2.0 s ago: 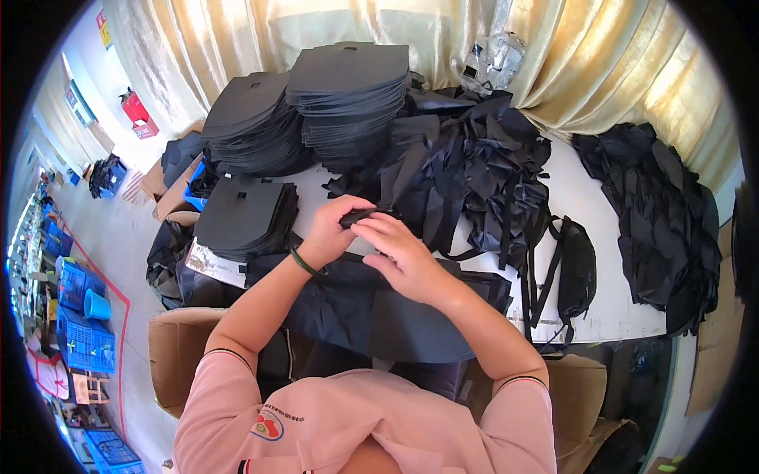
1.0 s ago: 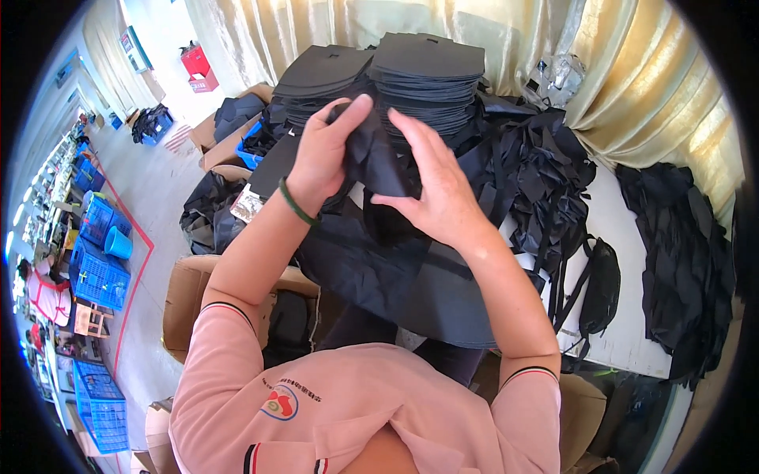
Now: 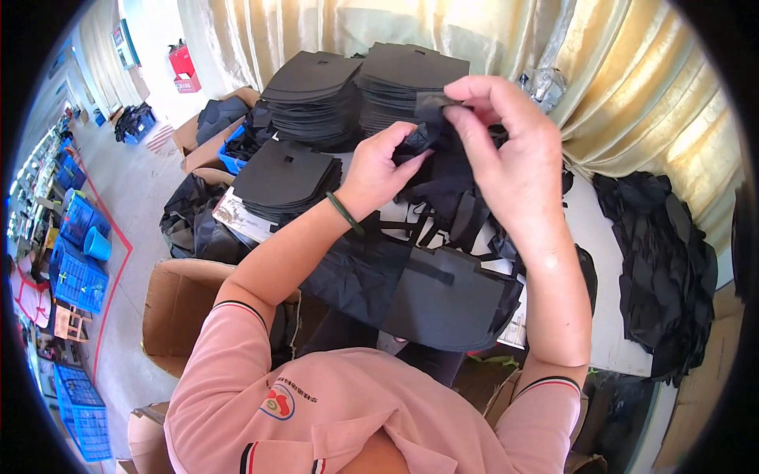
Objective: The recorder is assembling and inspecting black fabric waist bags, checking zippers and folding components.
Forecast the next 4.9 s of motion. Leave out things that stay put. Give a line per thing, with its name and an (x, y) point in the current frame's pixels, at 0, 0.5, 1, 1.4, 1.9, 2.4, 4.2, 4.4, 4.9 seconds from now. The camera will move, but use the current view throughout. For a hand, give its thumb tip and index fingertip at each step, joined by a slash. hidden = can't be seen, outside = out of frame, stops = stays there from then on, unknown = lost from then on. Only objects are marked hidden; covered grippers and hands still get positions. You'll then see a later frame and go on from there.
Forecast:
black fabric piece with strap: (439, 154) (487, 183) (394, 303) (391, 294) (391, 295) (390, 292) (379, 288) (368, 280) (381, 283)
black slotted stiffener panel: (281, 173) (281, 173) (281, 173) (281, 173) (281, 173) (281, 173) (281, 173) (282, 172) (351, 173)
left hand: (422, 155)/(419, 134) (328, 165)/(327, 147) (248, 254)/(251, 249) (304, 237)/(298, 229) (316, 241)/(309, 233) (312, 242)/(304, 235) (355, 235)/(351, 216) (288, 211)/(285, 185) (304, 197)/(308, 196)
right hand: (456, 119)/(458, 87) (649, 197)/(642, 165) (568, 327)/(565, 321) (514, 310)/(511, 309) (519, 305)/(519, 309) (426, 320)/(437, 283) (404, 261)/(401, 256) (410, 255)/(408, 249) (406, 225)/(410, 225)

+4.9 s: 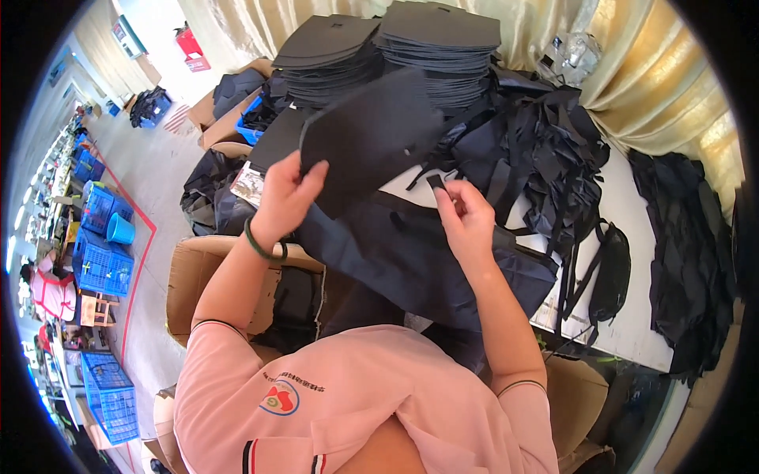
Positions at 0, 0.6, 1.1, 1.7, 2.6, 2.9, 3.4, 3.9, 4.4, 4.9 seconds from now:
black fabric piece with strap: (409, 258) (372, 259) (379, 269) (396, 252) (386, 245) stops
black slotted stiffener panel: (370, 140) (438, 239) (434, 254) (476, 274) (465, 282) (461, 281) (491, 284) (477, 276) stops
black fabric piece with strap: hidden hidden hidden hidden hidden hidden hidden (478, 146) (472, 130) (431, 128)
left hand: (322, 167)/(327, 165) (373, 264)/(406, 230) (426, 216)/(434, 210) (247, 160)/(247, 155) (465, 260)/(483, 253) (470, 258)/(493, 250) (459, 300)/(495, 268) (439, 269)/(456, 249) (450, 158)/(452, 153) (418, 142)/(418, 140)
right hand: (437, 195)/(441, 195) (441, 208)/(443, 201) (472, 220)/(443, 220) (501, 256)/(498, 227) (493, 269)/(499, 229) (495, 271)/(498, 234) (507, 252)/(518, 225) (478, 145)/(478, 137) (368, 317)/(354, 304) (469, 163)/(474, 150)

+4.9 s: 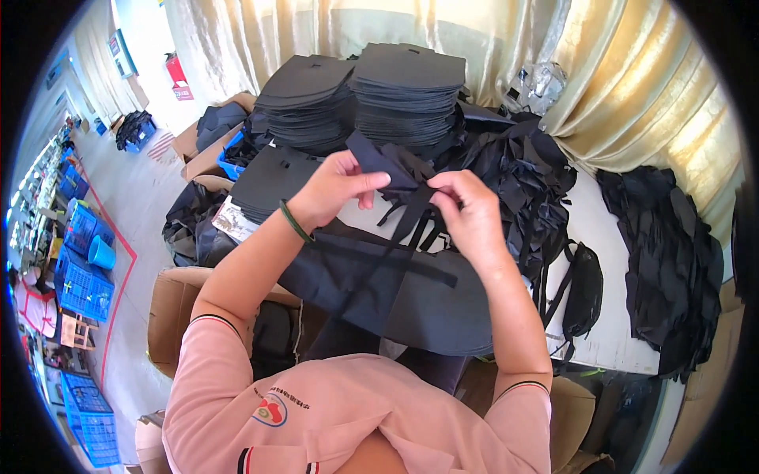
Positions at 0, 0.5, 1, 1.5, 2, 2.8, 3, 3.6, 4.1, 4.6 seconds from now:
black fabric piece with strap: (397, 168) (384, 144) (433, 136) (468, 120) (404, 287) (392, 286) (381, 285) (373, 287) (364, 283) (370, 285)
black slotted stiffener panel: (270, 178) (270, 178) (270, 178) (270, 178) (270, 178) (270, 178) (270, 178) (270, 178) (281, 179) (312, 165)
left hand: (386, 181)/(386, 179) (383, 153)/(382, 130) (407, 162)/(397, 149) (362, 192)/(352, 176) (255, 238)/(257, 228) (312, 227)/(317, 217) (286, 217)/(289, 211) (330, 226)/(327, 236) (287, 215)/(286, 190) (286, 193)/(289, 176)
right hand: (432, 199)/(437, 186) (413, 150)/(417, 87) (394, 38)/(419, 39) outside (576, 278)/(570, 271) (426, 327)/(435, 281) (422, 337)/(428, 289) (398, 246)/(398, 214) (382, 244)/(380, 242) (379, 231)/(378, 229)

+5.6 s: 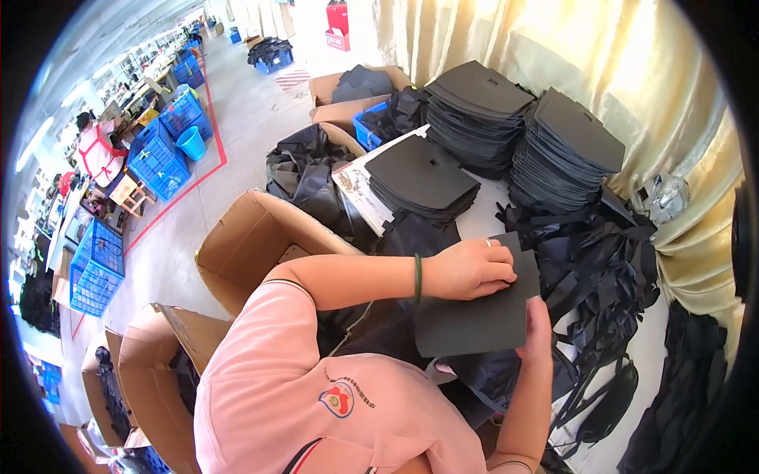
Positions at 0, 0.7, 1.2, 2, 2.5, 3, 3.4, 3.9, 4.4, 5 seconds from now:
black fabric piece with strap: (409, 314) (467, 301) (455, 298) stops
black slotted stiffener panel: (477, 308) (511, 344) (512, 352) (504, 352) stops
black fabric piece with strap: hidden hidden hidden hidden (574, 257) (555, 204) (567, 172) (576, 207) (609, 255) (479, 258)
left hand: (504, 290)/(511, 283) (396, 147)/(400, 149) (528, 312)/(540, 301) (517, 336)/(539, 334) (468, 374)/(514, 362) (526, 232)/(539, 216) (570, 153)/(561, 106) (562, 172)/(563, 160) (538, 181)/(536, 180) (500, 297)/(509, 297)
right hand: (533, 299)/(512, 289) (541, 343)/(549, 322) (534, 356)/(553, 322) (536, 352)/(557, 323) (575, 271)/(580, 261) (560, 253)/(564, 215) (637, 200)/(644, 170) (676, 210)/(673, 195) (673, 245)/(665, 230) (537, 253)/(556, 244)

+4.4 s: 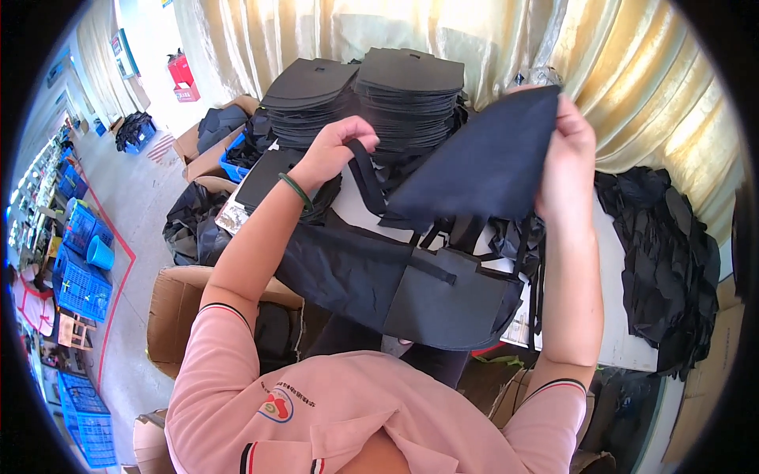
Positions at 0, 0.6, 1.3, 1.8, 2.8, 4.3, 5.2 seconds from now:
black fabric piece with strap: (480, 166) (369, 232) (363, 261) (357, 270) (388, 287) (368, 278) (383, 284)
black slotted stiffener panel: (267, 178) (267, 178) (267, 178) (267, 178) (267, 178) (289, 180) (354, 198)
left hand: (373, 138)/(372, 139) (385, 256)/(394, 252) (313, 291)/(355, 277) (360, 228)/(358, 218) (304, 235)/(299, 225) (297, 216)/(297, 189) (316, 219)/(329, 201)
right hand: (521, 117)/(503, 109) (423, 201)/(440, 184) (397, 222)/(389, 210) (384, 223)/(389, 213) (489, 295)/(496, 282) (388, 235)/(389, 238) (393, 220)/(392, 215)

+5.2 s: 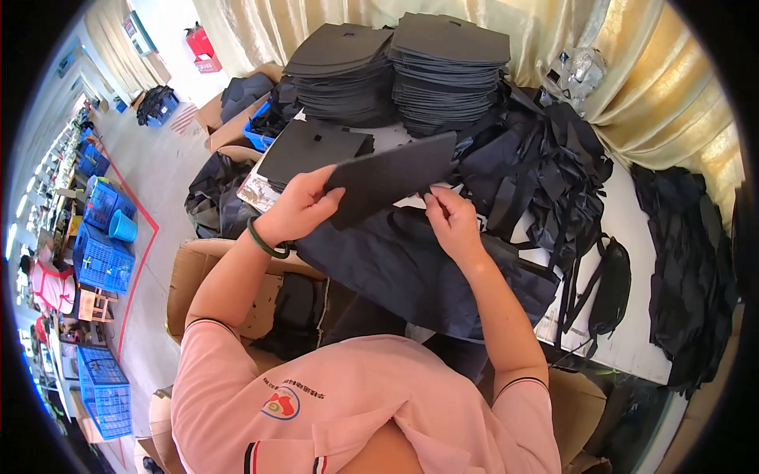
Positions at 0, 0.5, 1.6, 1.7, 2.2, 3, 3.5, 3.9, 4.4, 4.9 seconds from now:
black fabric piece with strap: (415, 270) (470, 311) (393, 266) (393, 266) (393, 266) (381, 265) (372, 246) (372, 246) (372, 246) (400, 271)
black slotted stiffener panel: (389, 175) (413, 250) (478, 288) (476, 290) (479, 296) (483, 294) (489, 293) (490, 293) (478, 296) (479, 301)
left hand: (345, 199)/(361, 178) (421, 221)/(426, 210) (469, 252)/(489, 229) (472, 269)/(495, 251) (472, 278)/(503, 261) (393, 252)/(411, 223) (421, 340)/(467, 307) (428, 334)/(474, 306) (433, 306)/(460, 269) (374, 263)/(407, 209)
right hand: (430, 200)/(429, 194) (451, 213)/(425, 220) (501, 279)/(508, 249) (501, 279)/(509, 250) (505, 281)/(512, 253) (506, 281)/(514, 257) (526, 280)/(544, 262) (551, 308)/(541, 302) (524, 309)/(531, 294) (524, 314)/(539, 296)

